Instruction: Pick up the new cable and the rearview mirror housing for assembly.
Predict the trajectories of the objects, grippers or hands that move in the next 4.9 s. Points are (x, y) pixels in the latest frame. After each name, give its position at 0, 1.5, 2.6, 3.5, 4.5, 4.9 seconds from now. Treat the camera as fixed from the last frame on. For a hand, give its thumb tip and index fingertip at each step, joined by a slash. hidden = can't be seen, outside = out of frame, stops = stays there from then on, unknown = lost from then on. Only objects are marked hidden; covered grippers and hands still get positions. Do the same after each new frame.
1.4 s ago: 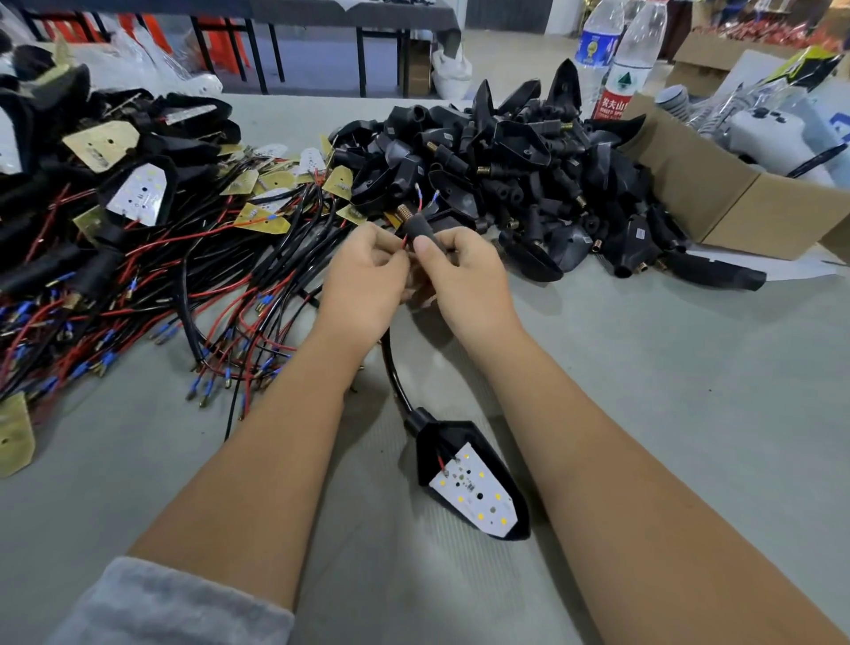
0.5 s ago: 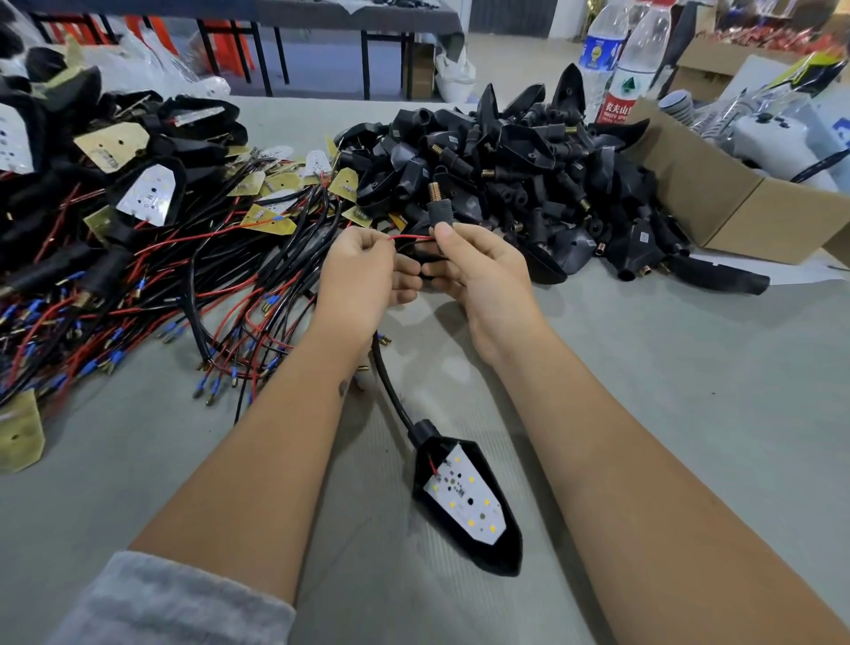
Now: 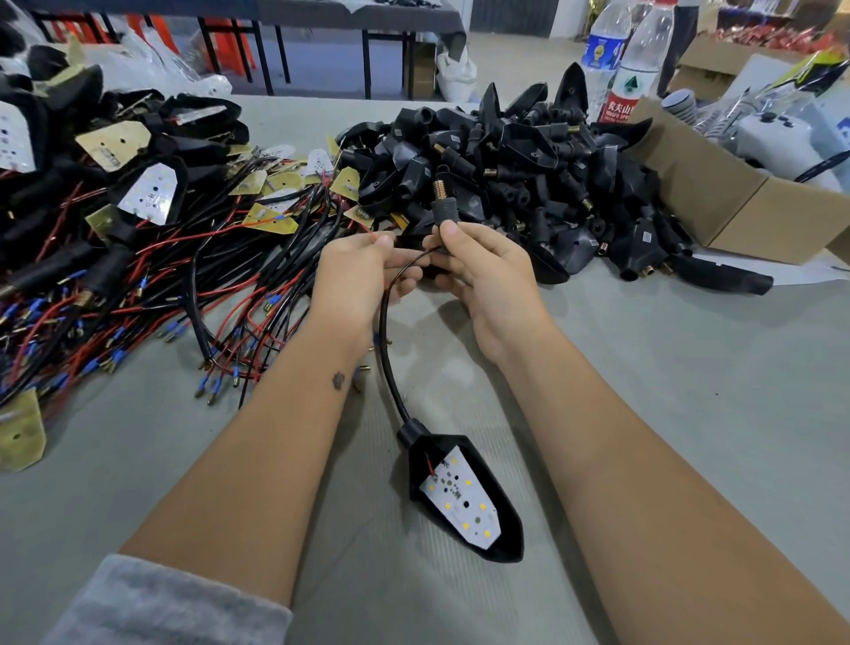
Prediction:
black stem with brass threaded tip: (444, 210) (488, 232) (455, 244) (438, 244) (436, 258) (440, 256)
left hand: (381, 241)/(396, 235) (419, 228)/(419, 253) (402, 222)/(414, 253) (399, 231)/(426, 248) (372, 224)/(399, 215) (430, 263)/(428, 244)
right hand: (442, 233)/(429, 242) (490, 210)/(466, 222) (447, 237)/(441, 232) (468, 224)/(442, 227) (476, 237)/(467, 245) (475, 236)/(465, 240)

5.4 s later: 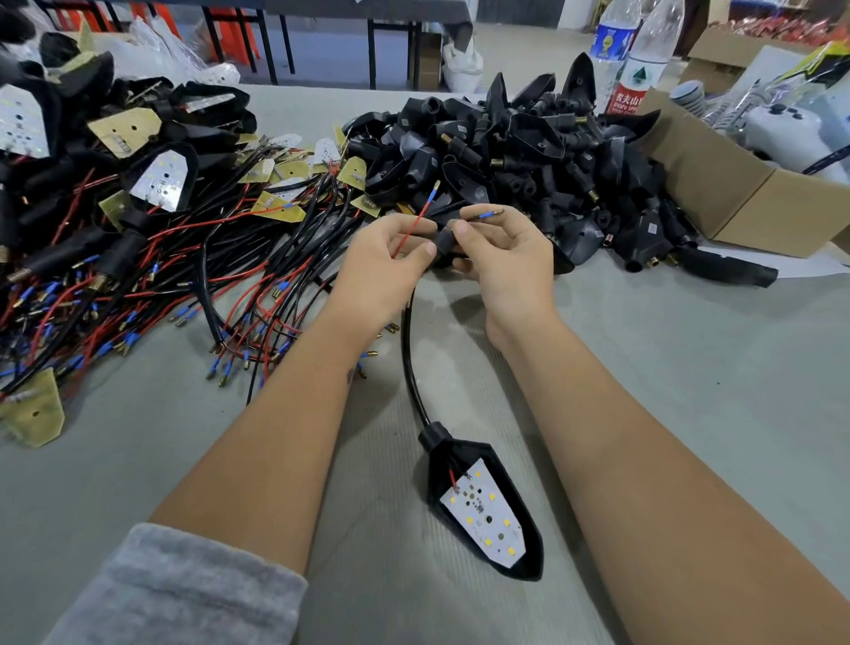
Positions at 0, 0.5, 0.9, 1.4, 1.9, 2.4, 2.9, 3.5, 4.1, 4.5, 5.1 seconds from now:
black housing with white LED board and cable: (483, 508) (475, 495) stops
black stem with brass threaded tip: (446, 239) (448, 244) (466, 226) (459, 227) (467, 230) (464, 233) (460, 231) (452, 233) (444, 235) (447, 233) (453, 233)
left hand: (429, 244)/(437, 226) (374, 215)/(400, 209) (404, 247)/(426, 231) (410, 235)/(421, 228) (422, 239)/(434, 236) (427, 246)/(434, 242) (425, 239)/(437, 229) (416, 228)/(433, 237) (409, 235)/(427, 239) (404, 231)/(415, 240) (416, 231)/(428, 244)
right hand: (457, 229)/(461, 220) (472, 232)/(477, 223) (493, 227)/(501, 219) (484, 225)/(491, 214) (489, 226)/(496, 212) (492, 227)/(498, 222) (488, 229)/(496, 224) (480, 229)/(488, 224) (461, 228)/(479, 217) (460, 231)/(484, 217) (463, 226)/(483, 207)

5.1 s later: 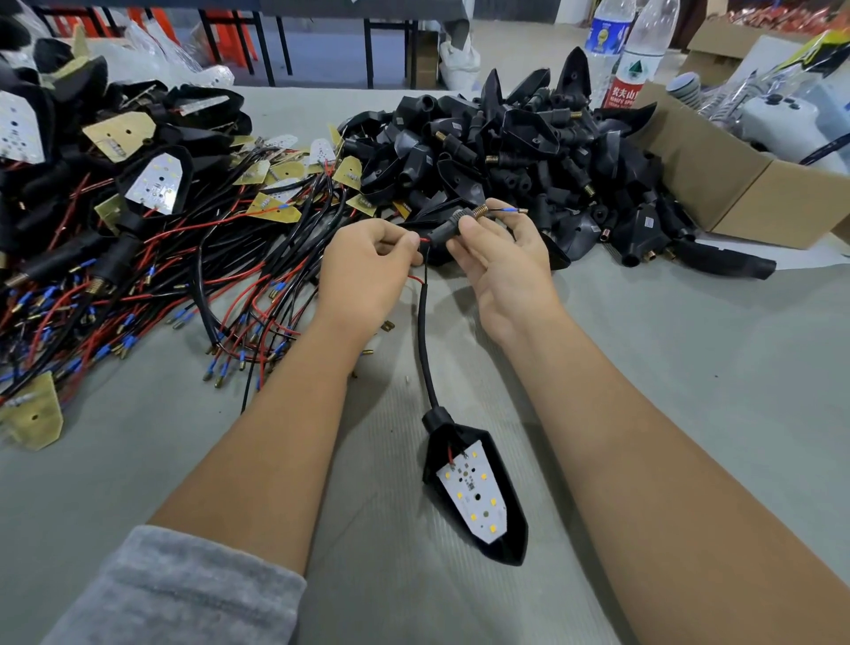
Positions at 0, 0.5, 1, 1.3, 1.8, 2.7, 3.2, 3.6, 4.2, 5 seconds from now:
black housing with white LED board and cable: (474, 492) (475, 493) (480, 506) (479, 499) (479, 496) (478, 496) (466, 469) (427, 442) (408, 437) (364, 397)
black stem with brass threaded tip: (448, 230) (446, 225) (449, 227) (444, 230) (446, 227) (447, 232) (471, 226) (466, 222) (445, 250) (435, 245)
left hand: (411, 229)/(422, 242) (410, 226)/(421, 234) (421, 243)/(430, 252) (424, 244)/(433, 250) (420, 238)/(430, 243) (426, 236)/(440, 248) (433, 245)/(443, 251) (414, 235)/(432, 237) (409, 222)/(436, 242) (430, 224)/(427, 275)
right hand: (457, 223)/(477, 203) (460, 227)/(468, 205) (453, 220)/(450, 221) (452, 217)/(454, 216) (455, 211)/(465, 215) (453, 217)/(465, 218) (475, 211)/(484, 217) (515, 206)/(474, 213) (529, 197)/(501, 213) (554, 210)/(538, 217)

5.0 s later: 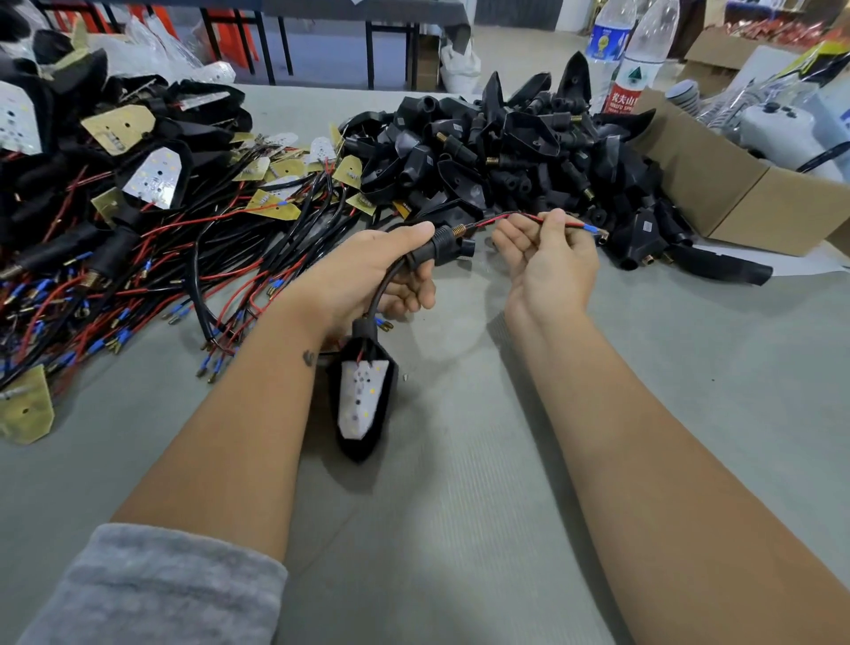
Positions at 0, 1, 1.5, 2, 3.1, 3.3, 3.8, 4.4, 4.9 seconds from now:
black housing with white LED board and cable: (361, 396) (374, 322) (395, 261) (366, 217) (150, 101) (144, 115) (124, 113) stops
black stem with brass threaded tip: (436, 245) (440, 245) (471, 217) (453, 212) (134, 183) (122, 189) (94, 204) stops
cable with yellow-backed LED board: hidden hidden hidden hidden hidden hidden hidden (319, 235) (431, 231)
left hand: (431, 224)/(427, 275) (424, 244)/(433, 282) (391, 204)/(404, 211) (348, 218)/(359, 195) (151, 81)/(138, 71) (127, 100)/(127, 72) (248, 129)/(271, 124) (323, 244)/(310, 239) (419, 235)/(416, 243)
right hand: (554, 213)/(538, 220) (492, 204)/(476, 209) (463, 211)/(470, 206) (486, 202)/(453, 197) (121, 259)/(97, 226) (85, 290)/(56, 208) (317, 264)/(308, 257) (394, 273)/(385, 278) (444, 208)/(432, 210)

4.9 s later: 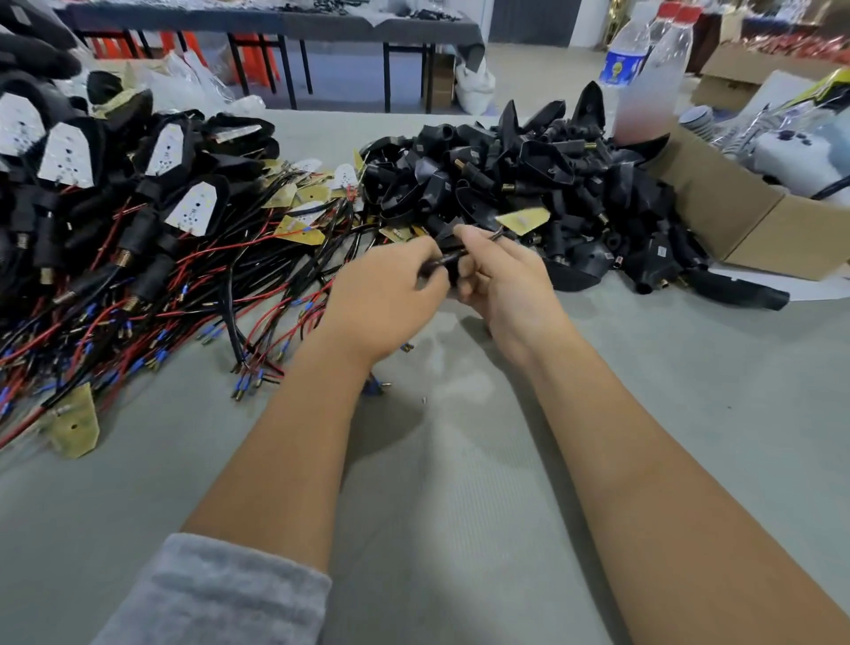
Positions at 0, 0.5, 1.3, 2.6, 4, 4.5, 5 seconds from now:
cable with yellow-backed LED board: (449, 257) (502, 239) (504, 241) (581, 244) (552, 256) (560, 251) (574, 238)
black mirror housing shell: (447, 267) (447, 267) (447, 267) (447, 267) (430, 283) (427, 268) (431, 268)
left hand: (437, 261)/(434, 268) (425, 263)/(422, 282) (447, 256)/(444, 274) (418, 245)/(447, 208) (430, 247)/(431, 231) (446, 292)/(426, 234) (405, 252)/(409, 234)
right hand: (461, 236)/(450, 237) (539, 203)/(526, 221) (461, 248)/(446, 262) (521, 223)/(499, 234) (460, 260)/(454, 269) (470, 268)/(462, 271) (475, 251)/(469, 249)

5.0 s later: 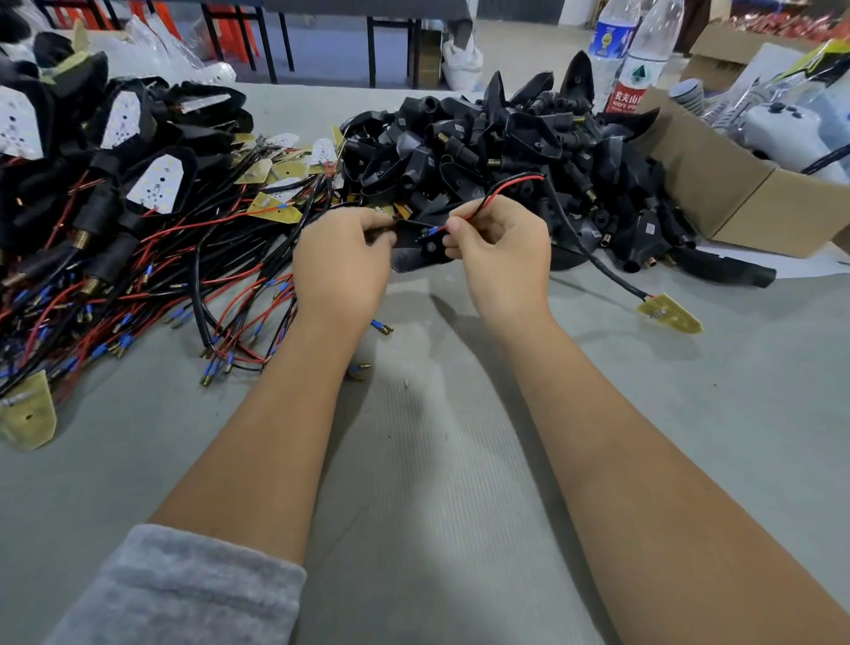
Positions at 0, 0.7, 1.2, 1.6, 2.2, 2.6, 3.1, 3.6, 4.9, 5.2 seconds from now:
cable with yellow-backed LED board: (560, 213) (546, 220) (543, 238) (522, 220) (497, 215) (472, 214) (451, 220) (395, 212) (441, 228) (423, 237)
black mirror housing shell: (414, 247) (450, 208) (447, 206) (435, 211) (428, 222) (432, 226) (431, 230) (389, 210) (434, 342) (465, 353)
left hand: (386, 229)/(390, 211) (423, 228)/(411, 195) (420, 216)/(427, 216) (389, 203)/(413, 198) (384, 209)/(395, 203) (377, 208)/(400, 202) (382, 211)/(407, 208) (312, 209)/(339, 202) (466, 251)/(454, 290) (367, 201)/(403, 211)
right hand: (459, 228)/(452, 226) (446, 225)/(457, 220) (445, 224)/(442, 223) (447, 198)/(442, 207) (458, 219)/(454, 216) (438, 216)/(448, 203) (426, 224)/(447, 246) (465, 235)/(462, 228) (444, 231)/(430, 235) (433, 247)/(423, 265)

